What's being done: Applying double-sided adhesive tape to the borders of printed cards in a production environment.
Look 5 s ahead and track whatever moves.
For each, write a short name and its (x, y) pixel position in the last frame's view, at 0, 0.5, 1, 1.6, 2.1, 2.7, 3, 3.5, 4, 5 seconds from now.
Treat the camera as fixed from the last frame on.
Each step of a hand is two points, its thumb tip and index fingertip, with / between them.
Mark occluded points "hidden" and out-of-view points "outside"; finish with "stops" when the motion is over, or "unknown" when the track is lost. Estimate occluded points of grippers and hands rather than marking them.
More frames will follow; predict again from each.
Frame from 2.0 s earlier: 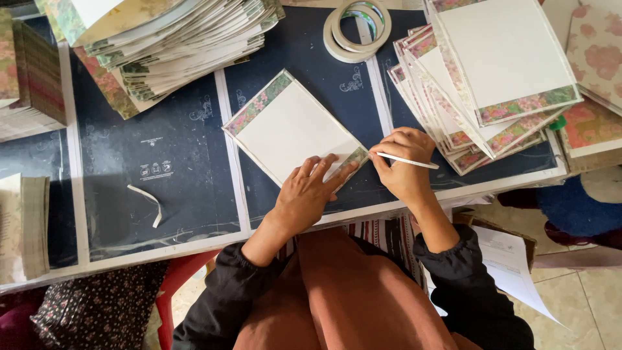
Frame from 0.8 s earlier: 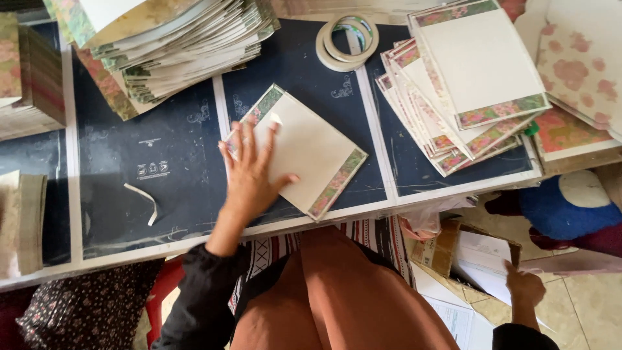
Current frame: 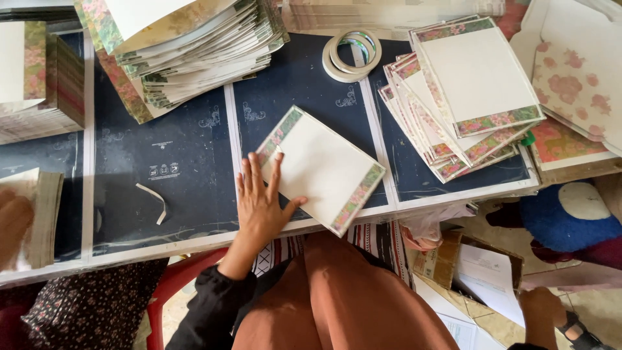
white double-sided tape roll: (356, 52) (356, 52) (359, 51) (366, 114) (351, 187) (379, 210) (393, 225) (403, 255) (431, 262) (332, 218)
white card with floral borders: (317, 171) (373, 187) (544, 68) (476, 79) stops
white card with floral borders: (146, 14) (146, 14) (146, 14) (146, 14) (146, 14) (146, 14) (146, 14) (146, 14) (209, 86) (276, 163)
left hand: (307, 199)/(278, 156) (298, 182)/(282, 149) (329, 81)/(344, 43) (346, 114)/(342, 74) (334, 192)/(294, 134) (360, 220)/(314, 160) (354, 219)/(316, 169) (319, 184)/(278, 143) unknown
right hand: (523, 291)/(535, 301) (428, 243)/(409, 248) (540, 159)/(529, 151) (411, 163)/(412, 148) (390, 182)/(371, 189) (369, 212)/(361, 182) (354, 236)/(359, 201) (371, 215)/(371, 210) (399, 223)/(399, 212) (299, 208)/(301, 213)

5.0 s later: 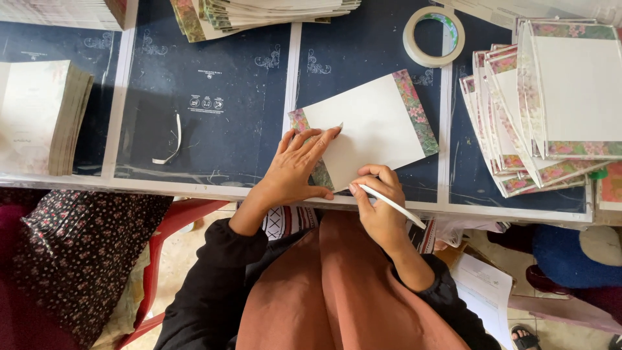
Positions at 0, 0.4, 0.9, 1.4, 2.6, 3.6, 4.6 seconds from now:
white double-sided tape roll: (392, 205) (454, 191) (449, 190) (390, 234) (426, 208) (427, 194) (399, 227)
white card with floral borders: (363, 130) (363, 131) (371, 114) (355, 122) (372, 106) (378, 126) (356, 119)
left hand: (337, 204)/(334, 128) (333, 204)/(337, 135) (322, 166)/(333, 114) (347, 185)/(368, 149) (318, 166)/(348, 133) (350, 194)/(346, 138) (355, 186)/(370, 147)
right hand: (353, 184)/(353, 190) (417, 163)/(417, 162) (421, 154)/(428, 147) (355, 201)/(359, 193) (396, 173)/(400, 173) (402, 160)/(397, 168) (364, 196)/(368, 192)

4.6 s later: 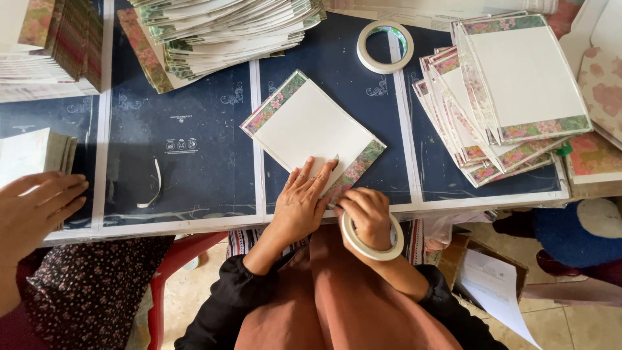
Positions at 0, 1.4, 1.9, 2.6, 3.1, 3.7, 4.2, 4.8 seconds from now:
white double-sided tape roll: (371, 233) (418, 182) (396, 243) (534, 250) (558, 217) (372, 221) (345, 223) (434, 176)
white card with floral borders: (313, 139) (314, 142) (317, 139) (462, 120) (534, 92) (527, 89) stops
white card with floral borders: hidden hidden hidden outside (257, 69) (329, 145) stops
left hand: (328, 200)/(333, 162) (353, 185)/(373, 164) (303, 143)/(282, 100) (253, 44)/(242, 3) unknown
right hand: (334, 208)/(338, 204) (390, 151)/(388, 153) (363, 218)/(370, 201) (501, 202)/(537, 206) (552, 156)/(584, 156) (338, 200)/(333, 200) (312, 213)/(306, 209) (394, 154)/(396, 154)

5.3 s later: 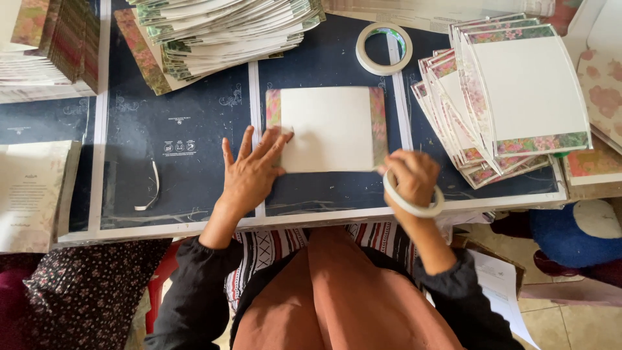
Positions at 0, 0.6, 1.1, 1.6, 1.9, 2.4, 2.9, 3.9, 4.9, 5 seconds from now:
white double-sided tape roll: (413, 193) (364, 233) (385, 207) (402, 197) (345, 246) (352, 230) (437, 173) (427, 170) (352, 231) (351, 230)
white card with floral borders: (326, 129) (311, 145) (311, 146) (315, 134) (336, 147) (335, 147) (333, 147) (333, 145) (297, 145) (297, 145)
left hand: (285, 176)/(292, 136) (318, 212)/(329, 168) (323, 212)/(327, 165) (297, 202)/(319, 169) (304, 198)/(313, 162) (314, 211)/(309, 162) (317, 212)/(312, 164) (316, 210)/(317, 167) (309, 210)/(309, 166) (312, 208)/(309, 167)
right hand: (381, 164)/(384, 163) (329, 208)/(329, 205) (353, 183)/(351, 185) (372, 172)/(371, 171) (302, 226)/(318, 219) (328, 202)/(322, 203) (398, 158)/(398, 152) (400, 147)/(402, 142) (318, 203)/(320, 203) (321, 198)/(319, 201)

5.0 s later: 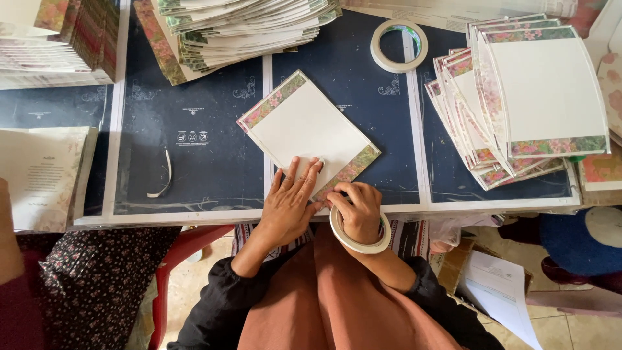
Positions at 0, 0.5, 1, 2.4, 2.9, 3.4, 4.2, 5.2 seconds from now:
white double-sided tape roll: (360, 227) (402, 177) (408, 183) (590, 236) (588, 241) (596, 248) (579, 239) (427, 199)
white card with floral borders: (308, 142) (306, 143) (306, 144) (543, 118) (545, 110) stops
white card with floral borders: hidden hidden hidden hidden hidden outside outside (314, 132)
stack of folded floral cards: (235, 31) (235, 31) (235, 31) (235, 31) (235, 31) (235, 31) (235, 31) outside
left hand: (321, 205)/(320, 163) (320, 209)/(321, 165) (350, 180)/(368, 157) unknown
right hand: (331, 195)/(329, 198) (377, 156)/(373, 158) (386, 156)/(384, 154) (585, 173)/outside (593, 181)/outside (604, 189)/outside (585, 186)/outside (396, 171)/(427, 150)

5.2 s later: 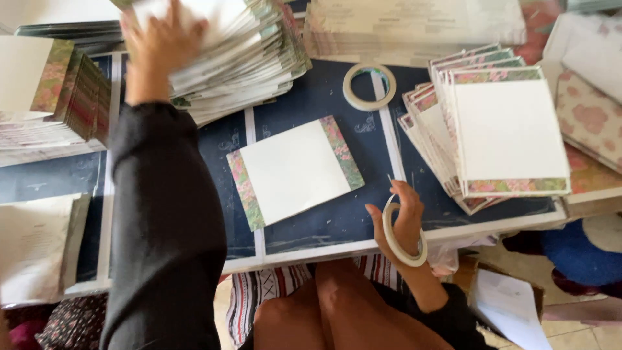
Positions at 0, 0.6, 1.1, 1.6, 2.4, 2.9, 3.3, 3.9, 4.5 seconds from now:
white double-sided tape roll: (404, 231) (405, 229) (402, 226) (399, 220) (402, 222) (397, 233) (344, 224) (369, 190) (416, 220)
white card with floral borders: (295, 172) (295, 172) (295, 172) (295, 172) (295, 172) (295, 172) (298, 180) (294, 180) (320, 206)
stack of folded floral cards: (222, 58) (217, 60) (218, 51) (219, 41) (190, 65) stops
small bunch of folded floral cards: hidden hidden hidden (279, 122) (279, 122) (279, 122) (281, 113) (255, 101) (253, 115)
left hand: (212, 31)/(189, 2) (272, 105)/(244, 34) outside outside outside (187, 128)/(131, 77) (264, 165)/(222, 160) (286, 155)/(278, 127) (303, 221)/(288, 180)
right hand: (372, 207)/(398, 184) (370, 204)/(394, 182) (368, 202)/(390, 179) (367, 198)/(391, 173) (368, 200)/(391, 174) (355, 209)/(379, 181) (291, 226)/(295, 180) (330, 186)/(360, 146) (374, 203)/(385, 171)

